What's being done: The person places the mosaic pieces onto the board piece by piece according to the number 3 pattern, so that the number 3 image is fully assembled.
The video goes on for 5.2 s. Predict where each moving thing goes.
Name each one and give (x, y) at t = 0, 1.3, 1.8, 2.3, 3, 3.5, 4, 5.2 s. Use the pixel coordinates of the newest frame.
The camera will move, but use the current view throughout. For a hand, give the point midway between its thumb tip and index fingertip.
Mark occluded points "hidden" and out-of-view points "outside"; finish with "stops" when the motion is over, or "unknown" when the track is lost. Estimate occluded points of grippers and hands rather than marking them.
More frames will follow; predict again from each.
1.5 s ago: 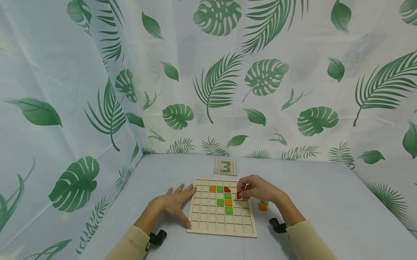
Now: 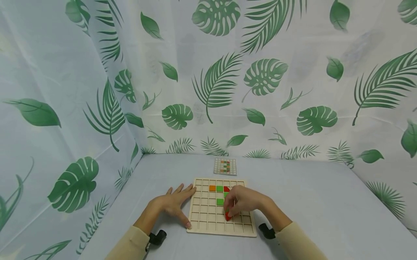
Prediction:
right hand: (233, 213) (234, 217) (234, 217) (241, 193) (256, 186) (263, 189) (267, 194) (270, 200)

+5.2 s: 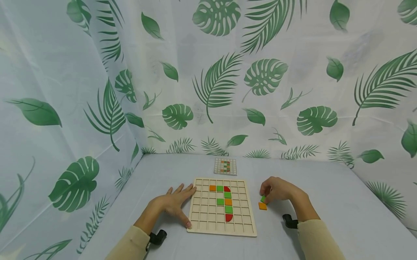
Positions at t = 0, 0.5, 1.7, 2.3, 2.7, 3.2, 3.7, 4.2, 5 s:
green square mosaic tile: (263, 199) (264, 198) (255, 192) (241, 190) (235, 190) (228, 192) (222, 197) (220, 204) (220, 213)
right hand: (270, 200) (271, 199) (262, 190) (247, 189) (241, 188) (233, 189) (228, 195) (226, 202) (225, 211)

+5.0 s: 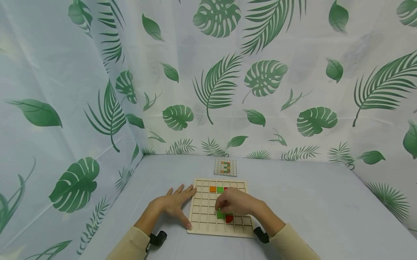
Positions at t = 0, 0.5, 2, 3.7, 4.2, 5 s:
right hand: (225, 212) (226, 215) (234, 198) (257, 200) (263, 203) (267, 207)

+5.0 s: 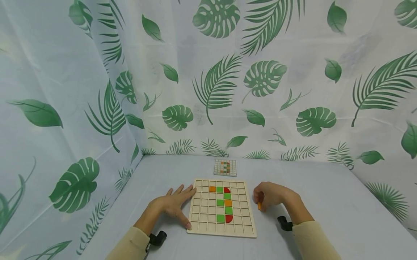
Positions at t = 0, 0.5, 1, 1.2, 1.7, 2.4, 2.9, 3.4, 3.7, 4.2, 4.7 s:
orange square mosaic tile: (260, 206) (255, 203) (244, 184) (239, 183) (229, 188) (219, 195) (216, 201) (214, 209) (213, 212) (212, 216) (212, 217)
right hand: (267, 206) (261, 202) (249, 183) (244, 183) (234, 186) (225, 194) (222, 198) (219, 206) (218, 210) (218, 212) (218, 214)

